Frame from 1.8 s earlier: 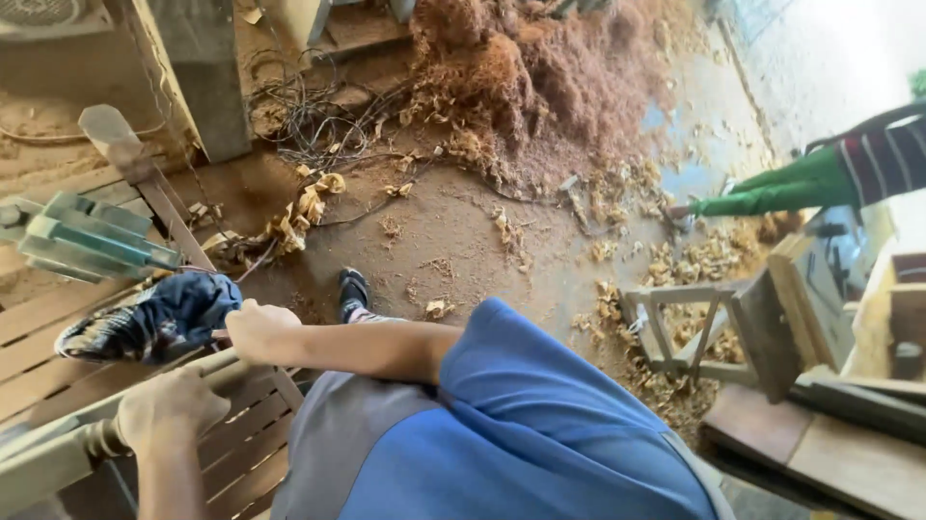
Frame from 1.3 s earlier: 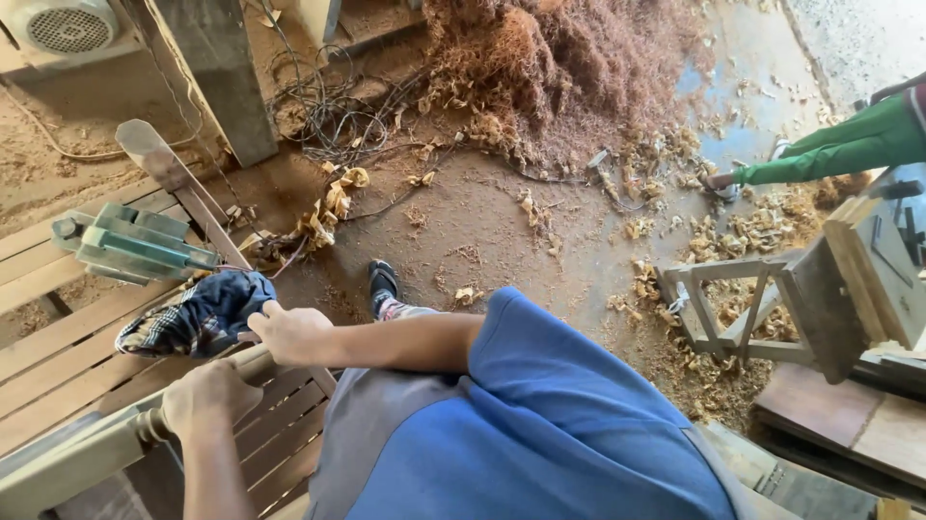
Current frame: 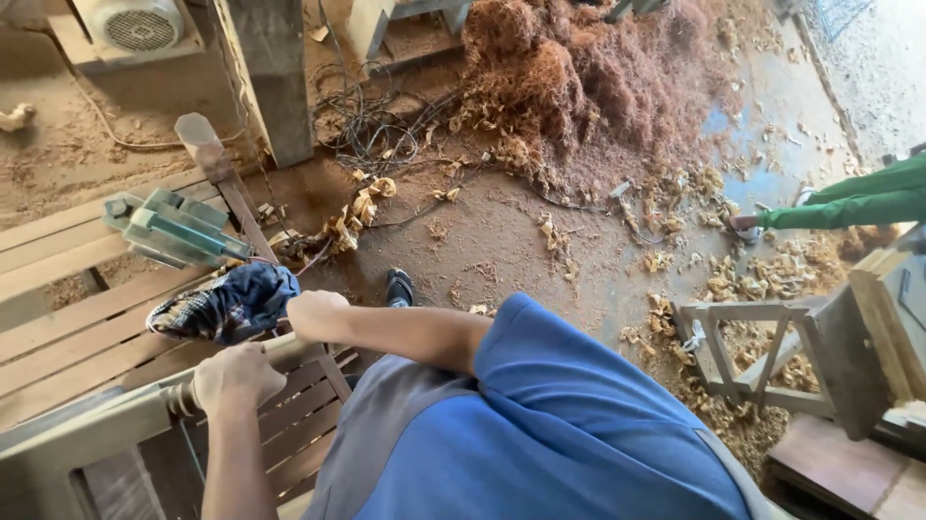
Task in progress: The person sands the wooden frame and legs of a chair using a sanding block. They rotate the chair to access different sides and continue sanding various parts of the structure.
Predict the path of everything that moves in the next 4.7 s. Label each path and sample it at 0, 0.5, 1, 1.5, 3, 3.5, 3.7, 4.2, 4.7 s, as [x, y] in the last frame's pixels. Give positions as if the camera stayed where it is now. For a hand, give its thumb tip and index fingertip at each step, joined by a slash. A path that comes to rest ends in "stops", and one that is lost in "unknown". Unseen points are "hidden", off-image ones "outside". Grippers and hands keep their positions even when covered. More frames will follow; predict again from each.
wooden chair with turned legs: [94, 441] [78, 453] outside outside outside outside outside outside outside
folded reddish-brown sandpaper: hidden [285, 321] [313, 306] [299, 312] [308, 312] [316, 300] [316, 296] [304, 244] [348, 276]
left hand: [259, 375]/[263, 368] [260, 367]/[263, 366] [281, 355]/[277, 347] [284, 361]/[271, 350] [277, 363]/[269, 354] [270, 353]/[279, 352] [240, 342]/[253, 341] [304, 305]/[299, 349] [308, 311]/[317, 316]
right hand: [300, 329]/[306, 328] [307, 331]/[307, 320] [321, 314]/[326, 310] [320, 318]/[322, 312] [325, 314]/[332, 325] [318, 304]/[320, 303] [322, 299]/[320, 303] [318, 250]/[309, 255] [355, 288]/[355, 282]

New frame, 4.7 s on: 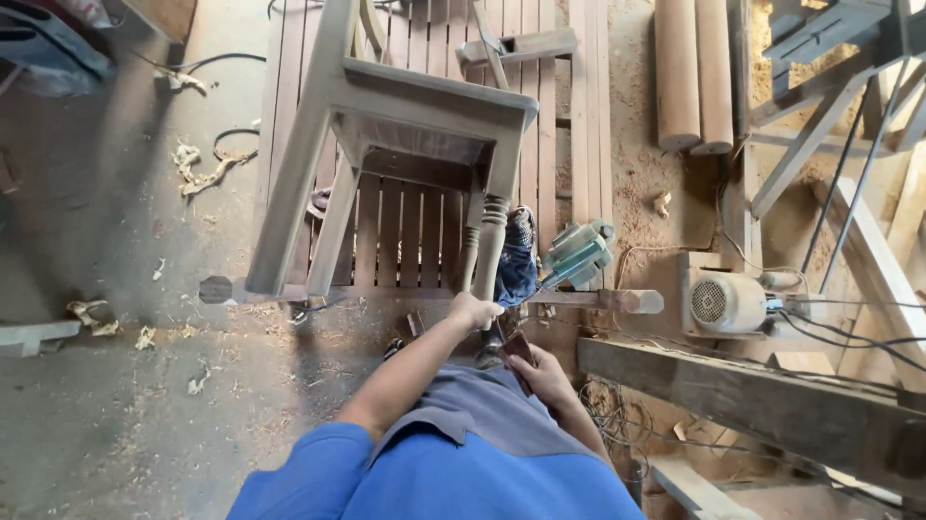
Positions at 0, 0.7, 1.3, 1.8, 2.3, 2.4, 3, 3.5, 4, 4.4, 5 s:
wooden chair with turned legs: [398, 137] [495, 178] [492, 170] [501, 169] [494, 166] [492, 173] [494, 182] [503, 180] [496, 174] [494, 185] [493, 181]
folded reddish-brown sandpaper: [518, 355] [507, 262] [465, 313] [441, 318] [455, 312] [449, 311] [556, 227] [559, 224] [493, 222] [512, 223] [507, 218]
left hand: [497, 310]/[488, 314] [432, 303]/[465, 309] [450, 324]/[465, 314] [454, 324]/[463, 319] [452, 328]/[460, 322] [452, 322]/[458, 320] [505, 235]/[468, 242] [515, 229]/[507, 232] [491, 273]/[479, 278] stops
right hand: [506, 356]/[510, 358] [506, 270]/[506, 264] [477, 310]/[477, 304] [452, 299]/[449, 305] [468, 310]/[468, 306] [461, 308]/[462, 303] [558, 240]/[552, 237] [555, 229]/[559, 232] [493, 224]/[487, 213] [509, 230]/[508, 224] [504, 224]/[499, 213]

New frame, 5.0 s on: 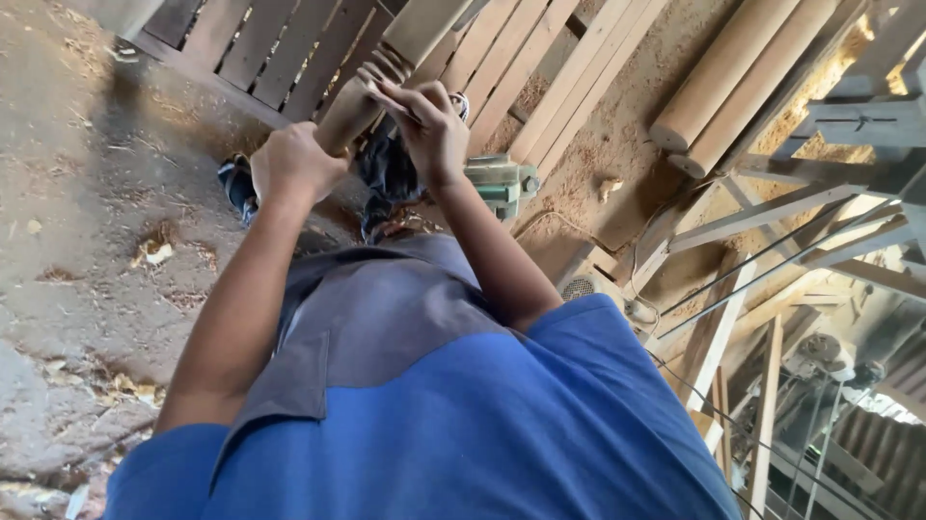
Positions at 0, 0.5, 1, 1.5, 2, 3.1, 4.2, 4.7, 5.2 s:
wooden chair with turned legs: [412, 32] [413, 36] [425, 32] [433, 14] [422, 27] [415, 63] stops
folded reddish-brown sandpaper: [391, 98] [376, 84] [344, 50] [367, 39] [463, 90] [413, 168] [430, 177] [430, 178] [421, 128]
left hand: [348, 154]/[323, 149] [344, 163]/[321, 155] [343, 156]/[321, 150] [343, 156]/[323, 154] [342, 163]/[319, 161] [405, 134]/[404, 124] [421, 191]/[423, 155] [428, 200]/[420, 167] [422, 173]/[406, 157]
right hand: [382, 104]/[383, 84] [372, 93]/[369, 69] [348, 53]/[353, 35] [374, 45]/[374, 24] [457, 88]/[462, 101] [422, 165]/[416, 160] [450, 197]/[461, 149] [437, 184]/[446, 152] [430, 230]/[434, 149]

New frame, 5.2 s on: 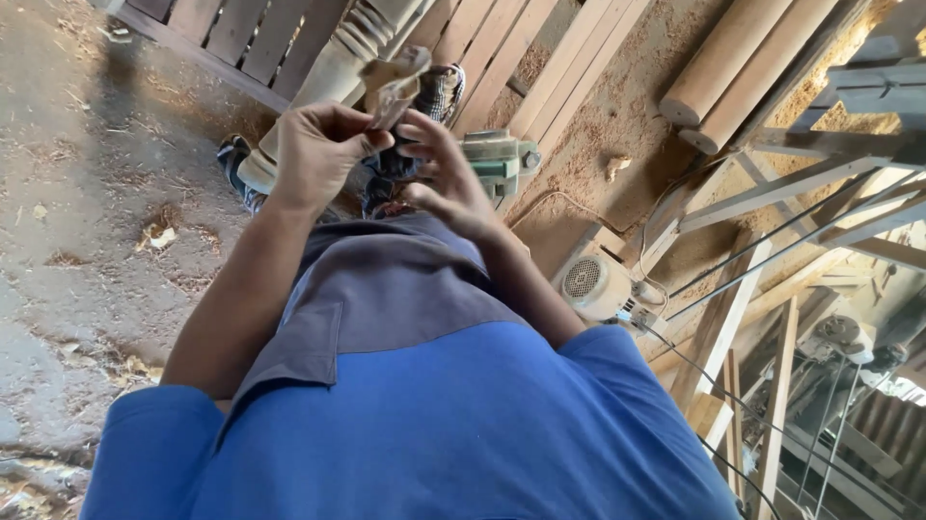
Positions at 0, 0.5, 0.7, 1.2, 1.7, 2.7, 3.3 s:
wooden chair with turned legs: [379, 22] [379, 22] [379, 22] outside outside outside outside
folded reddish-brown sandpaper: [394, 87] [423, 95] [419, 116] [328, 8] outside [123, 60] outside
left hand: [397, 137]/[381, 119] [404, 144]/[396, 136] [405, 132]/[401, 132] [339, 102]/[302, 88] [338, 95]/[304, 88] outside outside
right hand: [404, 195]/[410, 110] [382, 135]/[380, 87] [379, 127]/[396, 119] [336, 18]/[351, 9] [330, 3]/[357, 3] [112, 69]/[137, 79] outside

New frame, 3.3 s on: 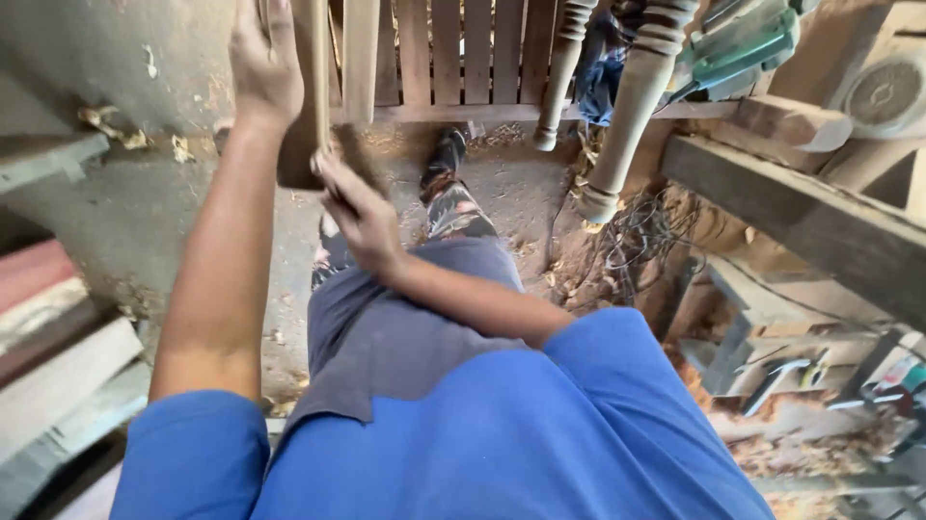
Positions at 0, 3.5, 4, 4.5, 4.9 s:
wooden chair with turned legs: [434, 29] hidden hidden hidden [317, 30]
folded reddish-brown sandpaper: [327, 170] [340, 121] [338, 132] [357, 166] [337, 141]
right hand: [321, 198]/[320, 161] [322, 127]/[328, 115] [333, 131]/[354, 114] [338, 174]/[348, 161] [324, 145]/[328, 144]

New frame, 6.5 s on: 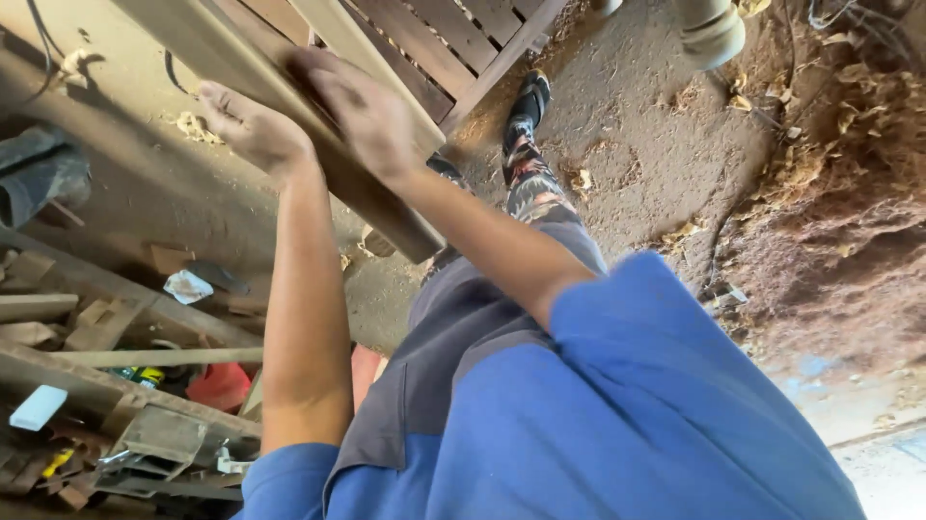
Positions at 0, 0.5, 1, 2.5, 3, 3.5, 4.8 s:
wooden chair with turned legs: [246, 58] [295, 63] [329, 78] hidden [367, 137] [264, 2] outside
folded reddish-brown sandpaper: [307, 72] hidden hidden [364, 163] [395, 195] [241, 46] [275, 80]
left hand: [204, 89]/[200, 83] [236, 83]/[257, 69] [226, 64]/[219, 53] unknown
right hand: [308, 80]/[297, 57] [256, 43]/[246, 19] [363, 128]/[341, 98] [386, 197]/[374, 161] [398, 221]/[403, 172] [272, 96]/[259, 27] [305, 138]/[275, 80]

